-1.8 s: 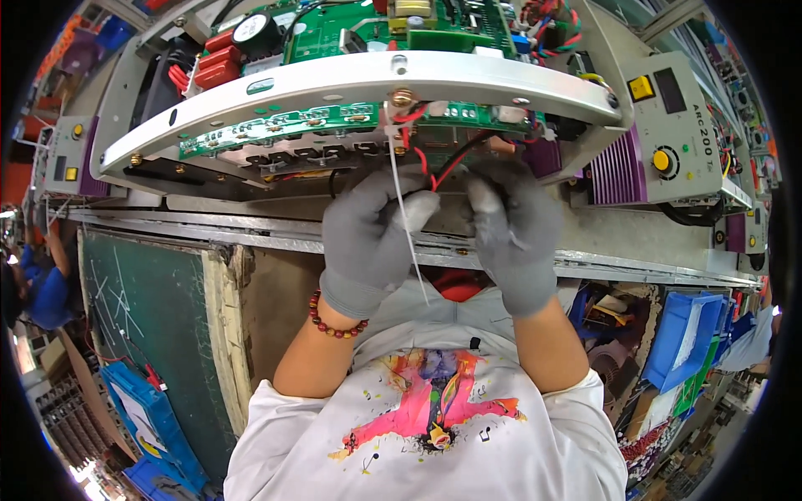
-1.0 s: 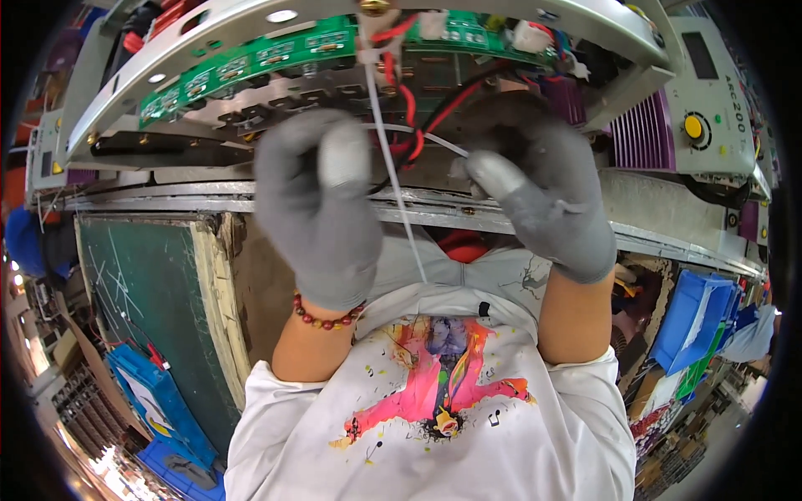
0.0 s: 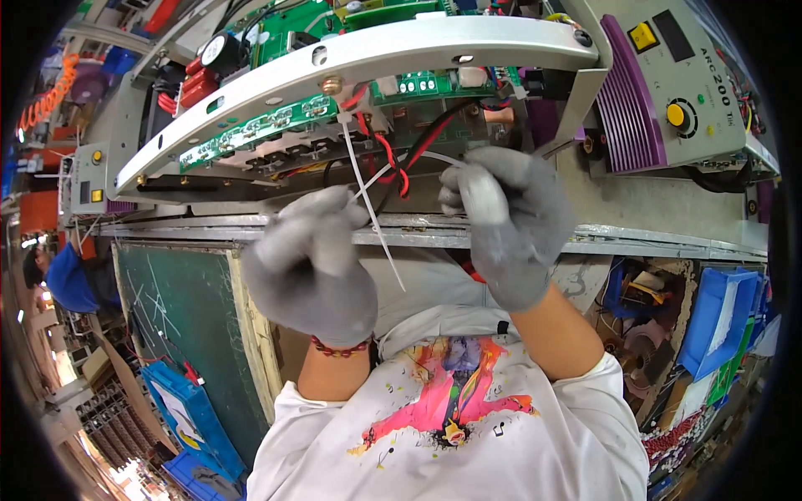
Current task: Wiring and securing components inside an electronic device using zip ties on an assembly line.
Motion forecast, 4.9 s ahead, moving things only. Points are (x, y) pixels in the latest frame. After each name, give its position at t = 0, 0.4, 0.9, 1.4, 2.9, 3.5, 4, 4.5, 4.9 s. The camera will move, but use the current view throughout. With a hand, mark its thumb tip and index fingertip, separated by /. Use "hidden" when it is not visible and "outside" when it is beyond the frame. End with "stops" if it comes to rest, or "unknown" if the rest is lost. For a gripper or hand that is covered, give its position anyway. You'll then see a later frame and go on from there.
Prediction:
white zip tie: (399, 163) (429, 177) (432, 177) (430, 175) (428, 177) (417, 191) (420, 143) (397, 192) (384, 221)
red and black wire bundle: (397, 168) (410, 147) (408, 147) (407, 147) (391, 165) (409, 137) (404, 128) (406, 137) (408, 143)
left hand: (351, 205)/(325, 201) (388, 191)/(406, 165) (391, 190)/(416, 163) (393, 185)/(407, 155) (391, 283)/(337, 250) (402, 157)/(423, 168) (402, 148)/(429, 171) (317, 203)/(318, 182) (368, 166)/(341, 148)
right hand: (460, 169)/(460, 154) (449, 181)/(445, 150) (437, 183)/(433, 155) (442, 188)/(440, 156) (448, 191)/(459, 182) (435, 225)/(440, 214) (441, 195)/(451, 188) (443, 313)/(440, 289) (716, 385)/(718, 384)

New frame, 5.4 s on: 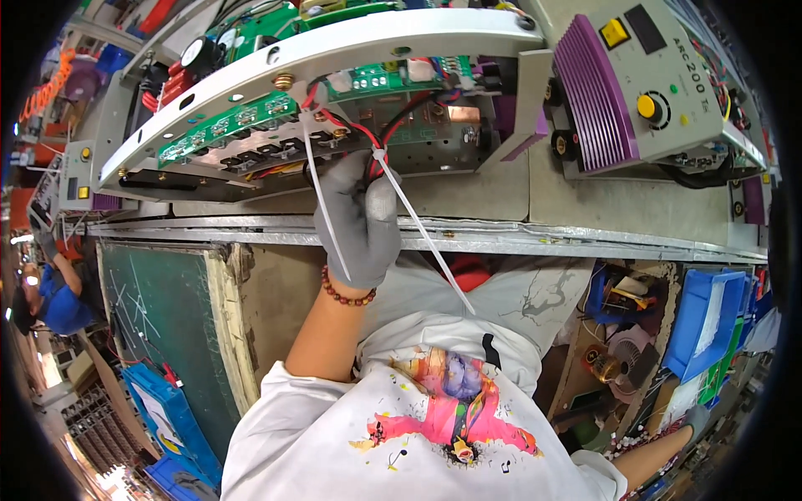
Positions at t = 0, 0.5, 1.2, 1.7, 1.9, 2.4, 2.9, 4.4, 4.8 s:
white zip tie: (419, 225) (450, 200) stops
white zip tie: hidden (555, 309) hidden hidden hidden hidden hidden hidden (370, 180)
red and black wire bundle: (378, 150) (390, 158) (419, 160) (421, 161) (421, 160) (420, 160) (416, 162) (372, 152) (362, 135)
left hand: (390, 182)/(363, 153) (488, 324)/(489, 270) (399, 206)/(381, 170) (399, 194)/(386, 176) (402, 194)/(387, 174) (397, 193)/(380, 172) (354, 188)/(372, 148) (345, 167)/(339, 154) (376, 211)/(377, 194)
right hand: (692, 414)/(695, 414) (591, 335)/(588, 314) (424, 189)/(429, 164) (449, 164)/(414, 155) (454, 168)/(416, 157) (448, 162)/(417, 157) (423, 151)/(411, 161) (363, 183)/(370, 170) (368, 164)/(372, 148)

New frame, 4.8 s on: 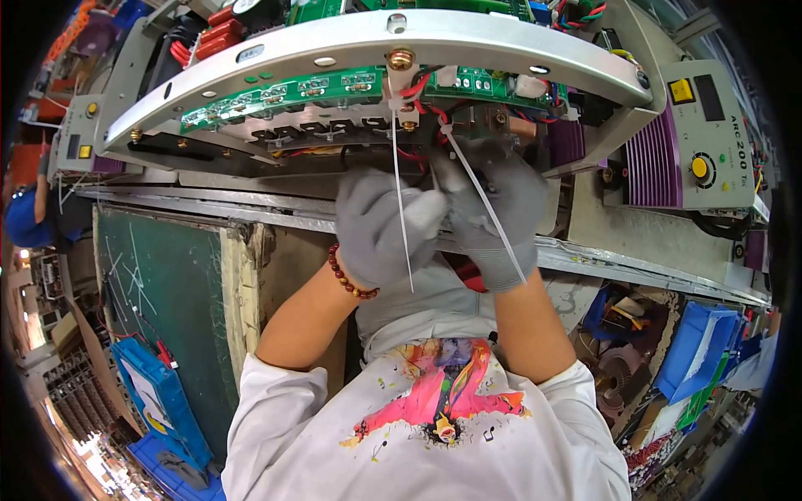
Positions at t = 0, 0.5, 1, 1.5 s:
white zip tie: (435, 179) (454, 176) (474, 173) (454, 182)
red and black wire bundle: (439, 132) (470, 126) (454, 110) (448, 110)
left hand: (431, 211)/(444, 196) (455, 186)/(484, 180) (455, 172)/(456, 162) (440, 172)/(447, 157)
right hand: (436, 162)/(443, 146) (482, 177)/(485, 156) (467, 182)/(473, 161) (454, 192)/(456, 168)

